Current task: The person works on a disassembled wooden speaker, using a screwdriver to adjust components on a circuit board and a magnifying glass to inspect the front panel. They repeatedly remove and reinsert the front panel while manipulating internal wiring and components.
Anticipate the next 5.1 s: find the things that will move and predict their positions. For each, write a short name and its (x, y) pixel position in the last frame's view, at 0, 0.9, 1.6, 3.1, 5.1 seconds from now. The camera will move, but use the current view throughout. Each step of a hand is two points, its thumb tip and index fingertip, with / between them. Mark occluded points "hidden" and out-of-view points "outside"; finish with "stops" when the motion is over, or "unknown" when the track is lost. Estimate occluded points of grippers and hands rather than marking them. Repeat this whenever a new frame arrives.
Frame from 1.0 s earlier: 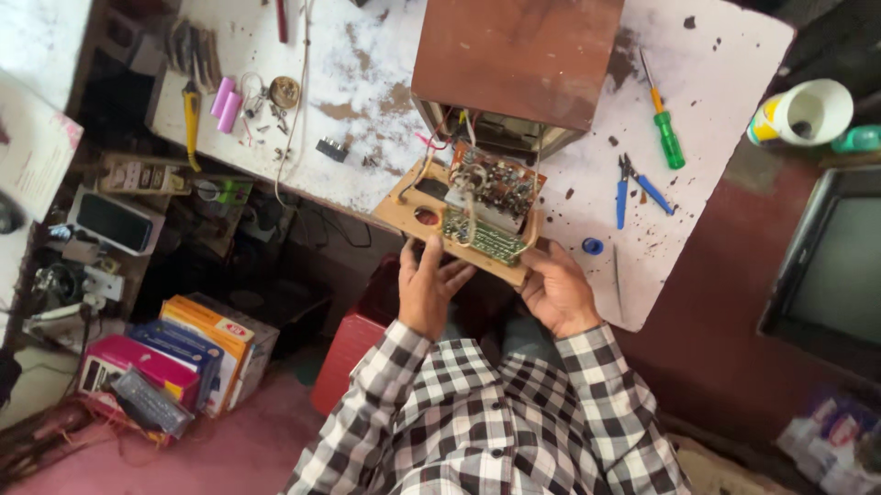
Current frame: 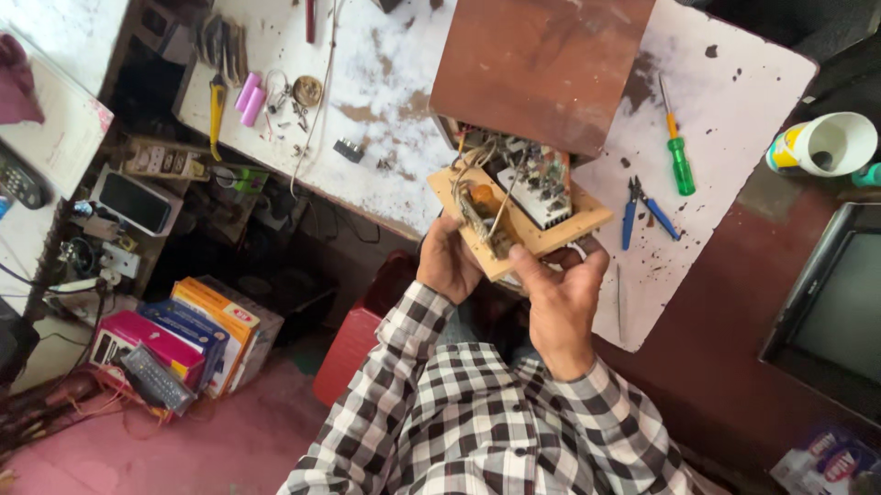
wooden amplifier panel with circuit boards and heatsink: (516, 224) (518, 209) (487, 231) (497, 234) (527, 193)
left hand: (459, 219)/(485, 197) (456, 213)/(489, 199) (493, 242)/(455, 222) (370, 204)/(350, 177) (240, 228)/(222, 225)
right hand: (520, 259)/(563, 234) (517, 254)/(555, 220) (561, 246)/(532, 242) (560, 270)/(555, 255) (548, 285)/(562, 275)

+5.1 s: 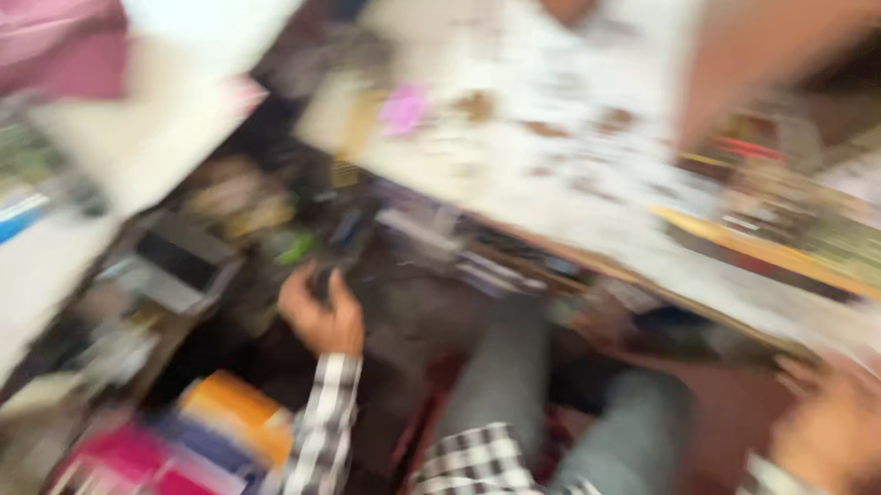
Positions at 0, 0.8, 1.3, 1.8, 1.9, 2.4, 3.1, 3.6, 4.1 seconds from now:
wooden amplifier panel with circuit boards and heatsink: (778, 241) (806, 288) (878, 255) (829, 259) (810, 250) (848, 211) stops
dark power cord: hidden hidden (753, 354) (753, 354) (753, 354) (753, 354) (652, 466) (632, 434) (670, 471)
left hand: (336, 274)/(310, 268) (868, 324)/outside (809, 242)/(792, 238) (731, 248)/(719, 243) (722, 237)/(710, 234) (611, 278)/(601, 279) (548, 324)/(571, 341) (626, 431)/(621, 425) (444, 348)/(450, 361)
right hand: (848, 363)/(868, 349) (862, 357)/outside outside (875, 304)/outside (867, 290)/outside (698, 396)/(699, 385) (704, 444)/(689, 460) outside/(636, 435) outside

